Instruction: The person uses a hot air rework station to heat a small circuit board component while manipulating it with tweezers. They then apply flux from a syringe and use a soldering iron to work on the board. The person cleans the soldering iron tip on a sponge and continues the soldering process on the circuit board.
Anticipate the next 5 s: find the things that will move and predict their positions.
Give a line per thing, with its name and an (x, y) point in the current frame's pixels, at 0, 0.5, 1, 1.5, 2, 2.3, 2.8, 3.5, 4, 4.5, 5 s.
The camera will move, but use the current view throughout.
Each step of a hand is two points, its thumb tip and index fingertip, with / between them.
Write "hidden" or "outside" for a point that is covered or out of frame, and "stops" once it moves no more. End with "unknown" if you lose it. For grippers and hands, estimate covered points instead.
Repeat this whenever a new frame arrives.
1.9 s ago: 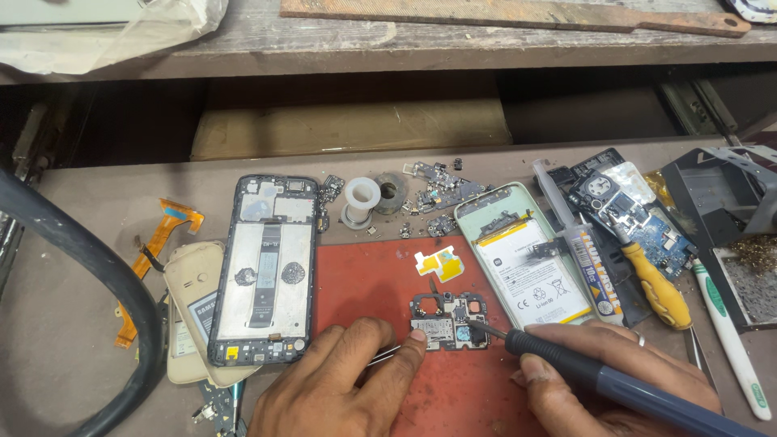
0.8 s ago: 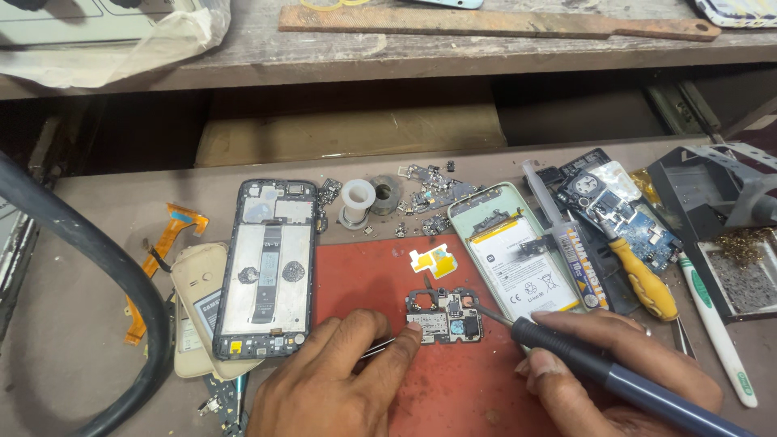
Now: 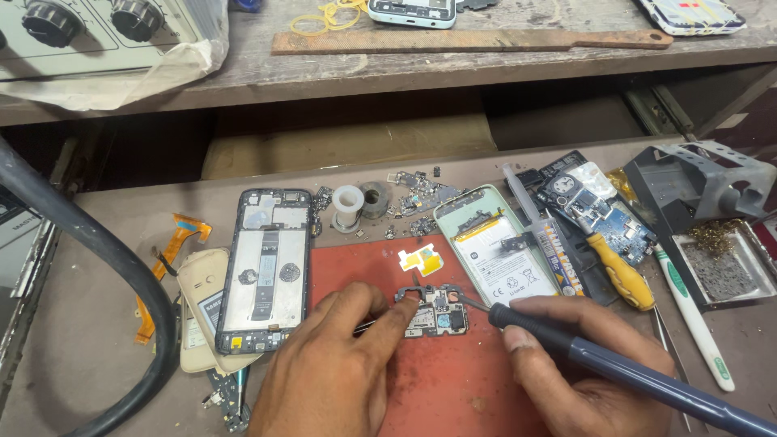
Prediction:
blue soldering iron: (605, 362) (602, 363) (587, 370) (587, 367) (584, 366) stops
curved metal tweezers: (364, 327) (350, 332) (363, 338) stops
left hand: (376, 354)/(410, 302) (365, 357)/(399, 304) (371, 369)/(404, 320) (368, 364)/(403, 308) (367, 366)/(394, 315) (369, 368)/(394, 317) stops
right hand: (522, 340)/(522, 314) (517, 340)/(519, 313) (500, 351)/(503, 319) (503, 350)/(506, 324) (503, 354)/(512, 325) (502, 356)/(507, 324) stops

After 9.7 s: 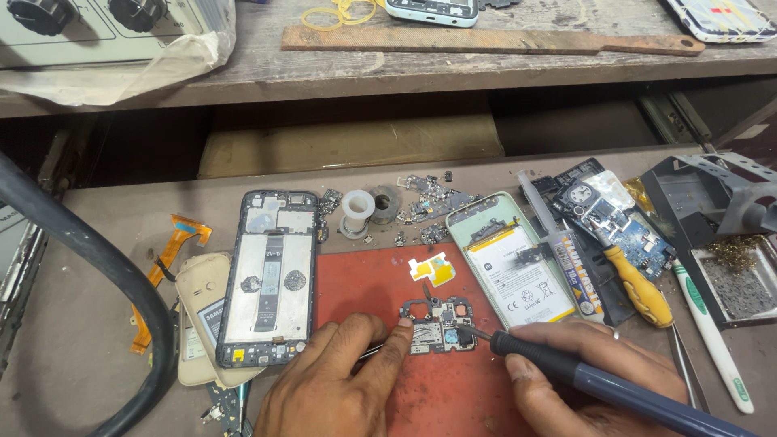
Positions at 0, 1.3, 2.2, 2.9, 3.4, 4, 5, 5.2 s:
left hand: (383, 373)/(406, 328) (388, 374)/(406, 329) (387, 374)/(407, 330) (387, 375)/(407, 331) (385, 375)/(406, 331) (386, 378)/(406, 331) (377, 376)/(407, 323) (377, 373)/(415, 315)
right hand: (517, 364)/(519, 333) (516, 367)/(524, 336) (519, 367)/(520, 336) (518, 367)/(517, 335) (517, 369)/(516, 338) (518, 371)/(517, 337) (538, 362)/(536, 331) (536, 364)/(536, 333)

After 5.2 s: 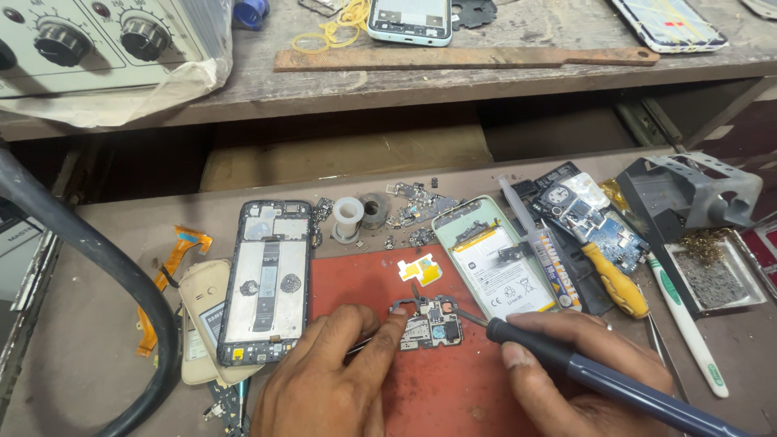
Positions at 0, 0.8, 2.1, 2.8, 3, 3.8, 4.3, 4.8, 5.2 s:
blue soldering iron: (595, 379) (711, 359) outside outside (750, 216) stops
curved metal tweezers: (358, 346) (504, 265) (743, 139) (743, 141) (741, 157) (501, 273) (423, 219) outside outside
left hand: (367, 369)/(401, 313) (490, 288)/(500, 253) (739, 163)/(747, 148) (744, 166)/(750, 135) (762, 175)/(738, 156) (502, 259)/(487, 286) (395, 206)/(386, 200) outside outside
right hand: (516, 356)/(516, 327) (661, 332)/(657, 314) outside outside (774, 279)/(772, 293) (502, 305)/(498, 272) (435, 245)/(419, 212) outside outside

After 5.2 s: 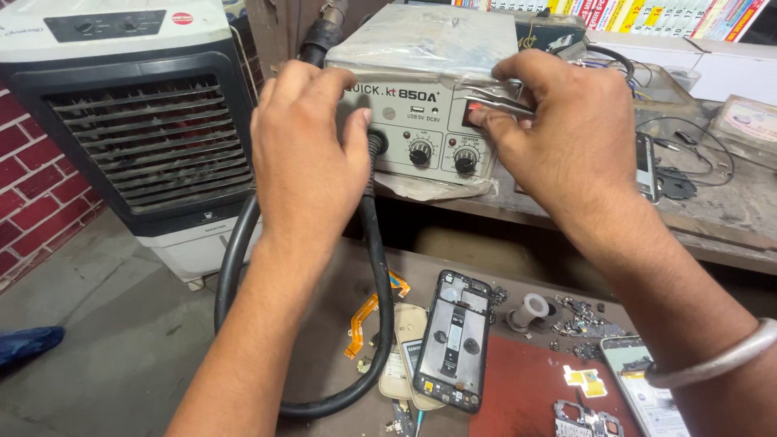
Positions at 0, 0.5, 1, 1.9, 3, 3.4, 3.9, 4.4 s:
curved metal tweezers: (504, 102) (492, 98) (493, 102) (774, 317) outside outside outside outside
black hot air gun with hose: (316, 49) (329, 57) (326, 27) (678, 247) (702, 314) (624, 296) (600, 308) (596, 307)
left hand: (360, 113)/(347, 82) (341, 112)/(308, 83) (335, 58)/(296, 56) (654, 244)/(687, 199) (729, 359)/(705, 243) (668, 341)/(627, 234) (641, 345)/(594, 242) (639, 350)/(592, 251)
right hand: (479, 112)/(503, 76) (469, 95)/(486, 62) (467, 96)/(489, 62) (694, 314)/(708, 219) (726, 376)/(735, 295) outside outside outside

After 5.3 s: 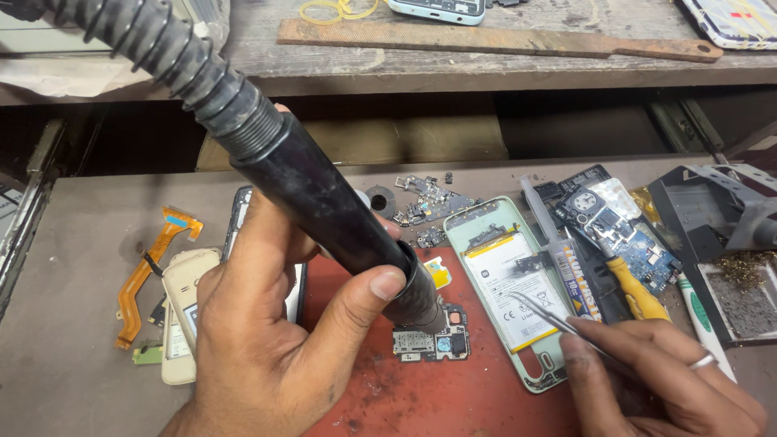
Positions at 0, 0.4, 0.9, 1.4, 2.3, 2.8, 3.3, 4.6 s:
curved metal tweezers: (577, 335) (570, 334) (570, 333) (588, 330) (671, 351) (657, 357) (606, 358) (498, 316)
left hand: (390, 267)/(330, 151) (390, 267)/(335, 160) (386, 266)/(327, 160) (386, 266)/(309, 134) (392, 268)/(284, 125) (401, 265)/(303, 124) (394, 270)/(291, 124) (380, 269)/(308, 140)
right hand: (579, 339)/(590, 316) (571, 338)/(582, 315) (569, 338)/(580, 315) (600, 342)/(606, 321) (696, 353)/(660, 363) (676, 355)/(651, 381) (628, 371)/(611, 352) (534, 328)/(517, 305)

